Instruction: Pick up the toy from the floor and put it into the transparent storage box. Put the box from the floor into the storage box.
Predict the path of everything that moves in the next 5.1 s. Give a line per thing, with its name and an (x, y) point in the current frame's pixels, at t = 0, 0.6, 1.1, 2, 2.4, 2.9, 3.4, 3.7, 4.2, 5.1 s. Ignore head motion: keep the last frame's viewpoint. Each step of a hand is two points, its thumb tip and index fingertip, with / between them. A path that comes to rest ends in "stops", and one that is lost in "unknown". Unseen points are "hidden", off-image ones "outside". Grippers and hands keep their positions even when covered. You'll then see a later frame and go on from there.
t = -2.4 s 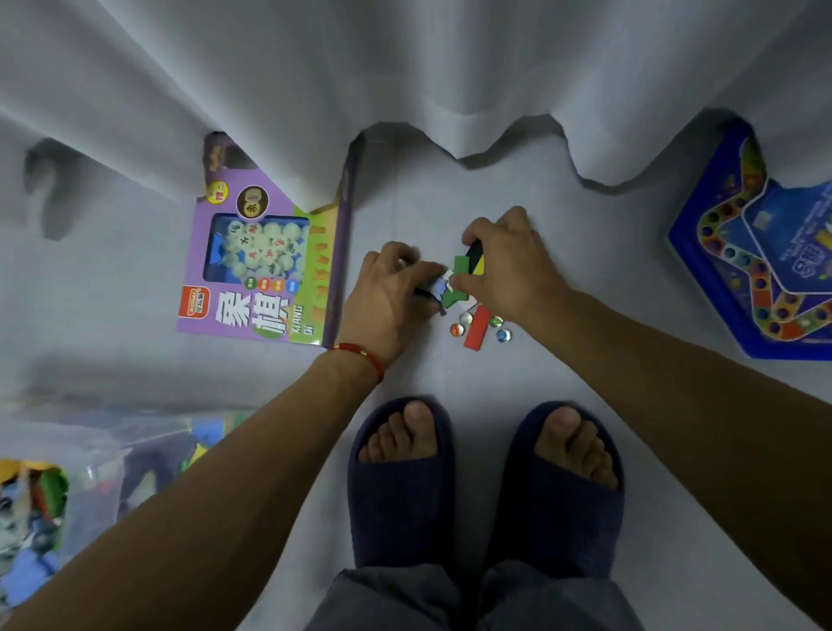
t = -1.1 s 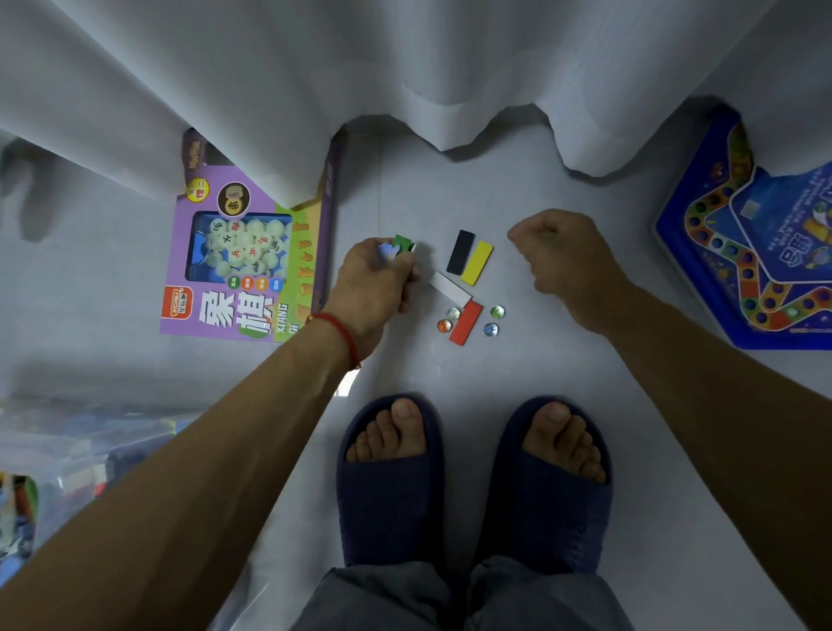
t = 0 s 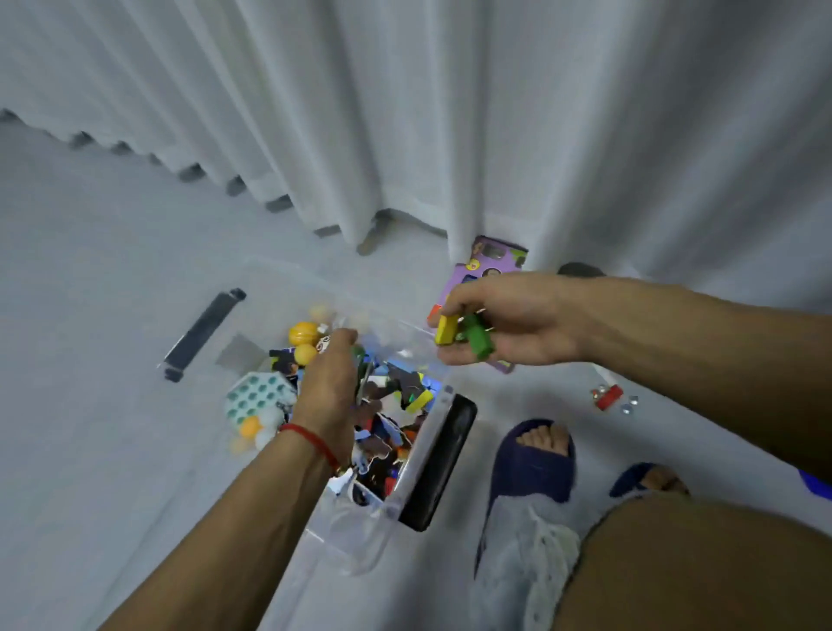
red block: (608, 397) (608, 397) (609, 393) (552, 369) (299, 389) hidden hidden hidden hidden hidden
glass marbles: (629, 405) (629, 405) (635, 405) (674, 368) (372, 342) hidden hidden hidden hidden hidden
black block: (612, 354) (612, 354) (612, 354) (612, 354) (612, 354) (612, 354) (612, 354) (623, 407) (412, 302) hidden
purple chess box: (484, 271) (484, 271) (484, 271) (484, 271) (484, 271) (484, 271) (484, 271) (484, 271) (484, 271) (484, 289)
left hand: (356, 326)/(372, 345) (589, 398)/(590, 376) (617, 398)/(599, 377) (546, 372)/(558, 374) (306, 397)/(313, 393) (436, 340)/(447, 316) (603, 375)/(604, 355) (586, 390)/(587, 375) (399, 334)/(385, 324) (448, 299)/(436, 292)
right hand: (438, 316)/(436, 321) (673, 400)/(675, 382) (631, 404)/(632, 400) (645, 344)/(636, 367) (369, 320)/(366, 334) (621, 316)/(621, 326) (640, 375)/(608, 341) (644, 424)/(642, 404) (423, 309)/(422, 309) (486, 361)/(501, 319)

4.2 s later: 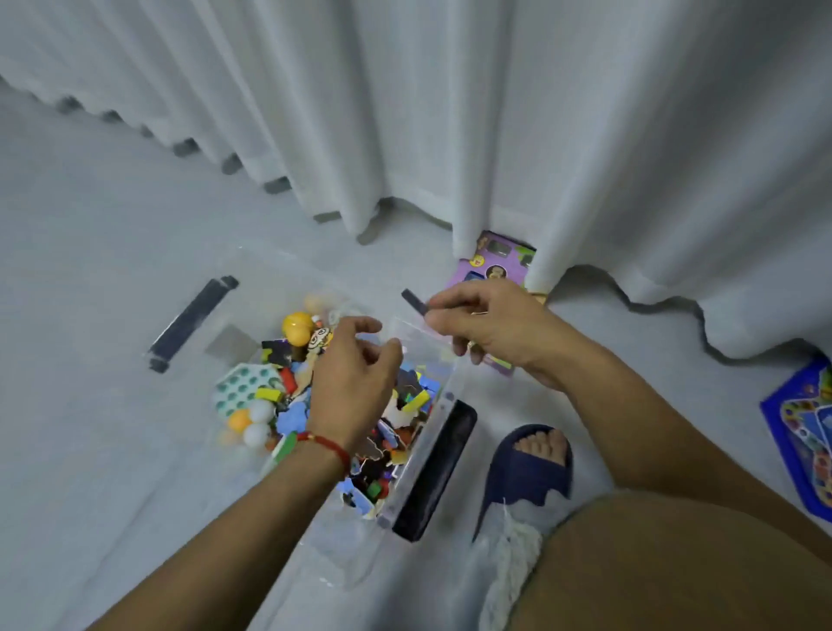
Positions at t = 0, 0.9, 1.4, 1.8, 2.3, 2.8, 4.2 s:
purple chess box: (494, 273) (488, 284) (483, 257) (215, 370) (263, 512) stops
blue hexagonal game box: (803, 436) (803, 436) (803, 436) (803, 436) (803, 436) outside (340, 271)
left hand: (401, 338)/(385, 325) (453, 298)/(440, 290) (424, 195)/(445, 226) (245, 417)/(248, 404) (368, 280)/(372, 280) outside (260, 314)/(285, 307)
right hand: (429, 313)/(427, 312) (486, 362)/(504, 320) (514, 316)/(521, 269) (397, 331)/(366, 264) (586, 385)/(566, 352) outside/(822, 489) (468, 246)/(469, 259)

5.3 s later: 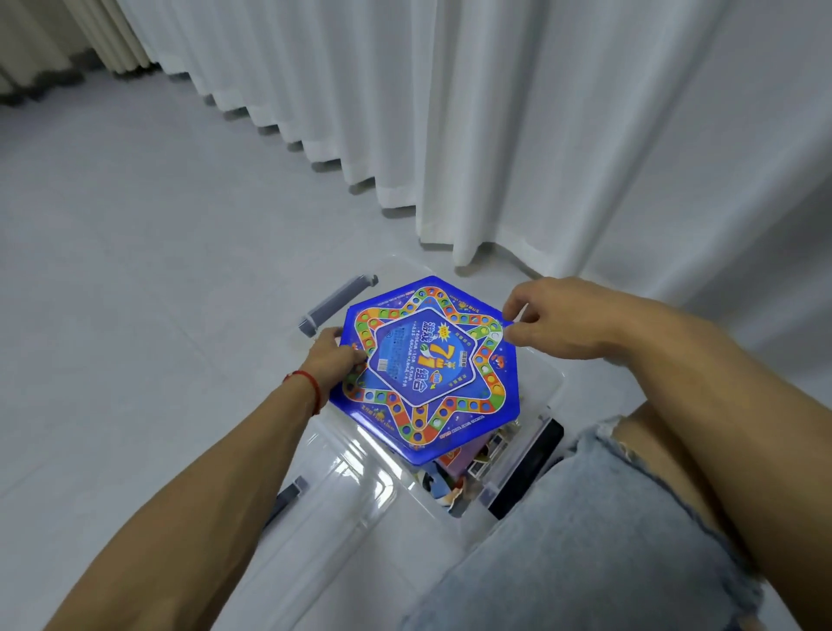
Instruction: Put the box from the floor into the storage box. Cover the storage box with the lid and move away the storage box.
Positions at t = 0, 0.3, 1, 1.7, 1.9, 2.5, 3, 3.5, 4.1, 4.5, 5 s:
blue hexagonal game box: (426, 364) (410, 380) (425, 385) stops
clear lid with black handle: (306, 520) (306, 520) (306, 520) (281, 550) (274, 561) (168, 395) (424, 369) (420, 373) (419, 369) (474, 360) (518, 342)
transparent storage box: (435, 397) (435, 397) (435, 397) (435, 397) (435, 397) (435, 397) (435, 397) (435, 397) (417, 391) (474, 376) (519, 357)
left hand: (370, 349)/(353, 340) (359, 348)/(339, 333) (357, 352)/(346, 335) (277, 542)/(278, 515) (270, 565)/(276, 535) (133, 415)/(167, 385) (420, 353)/(445, 349) (466, 388)/(477, 350) (462, 375)/(469, 335) (376, 294)/(352, 298) (406, 295)/(387, 311)
right hand: (495, 331)/(505, 315) (503, 331)/(507, 316) (451, 355)/(452, 340) (387, 416)/(387, 405) (381, 415)/(378, 405) (393, 355)/(397, 328) (567, 358)/(573, 348) (524, 413)/(538, 441) (517, 429)/(571, 423) (581, 365)/(609, 346) (618, 330)/(642, 309)

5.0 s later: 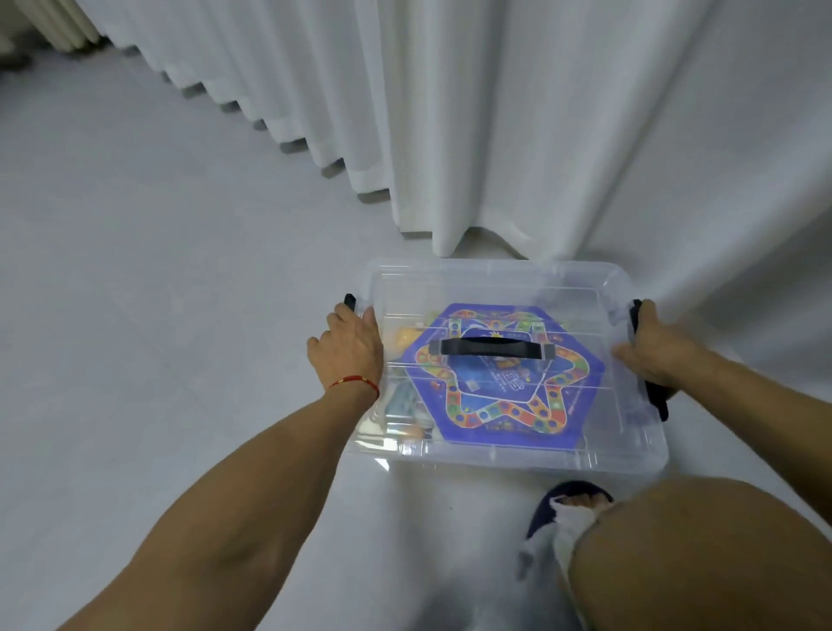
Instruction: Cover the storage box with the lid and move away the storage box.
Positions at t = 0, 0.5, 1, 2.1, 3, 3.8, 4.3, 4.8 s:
clear lid with black handle: (501, 358) (502, 355) (506, 314) hidden hidden outside outside outside
transparent storage box: (503, 373) (505, 367) (495, 356) hidden outside outside outside outside
left hand: (367, 313)/(349, 330) (366, 302)/(356, 308) (369, 299)/(354, 305) unknown
right hand: (616, 342)/(646, 315) (621, 336)/(649, 303) (614, 326)/(642, 295) unknown

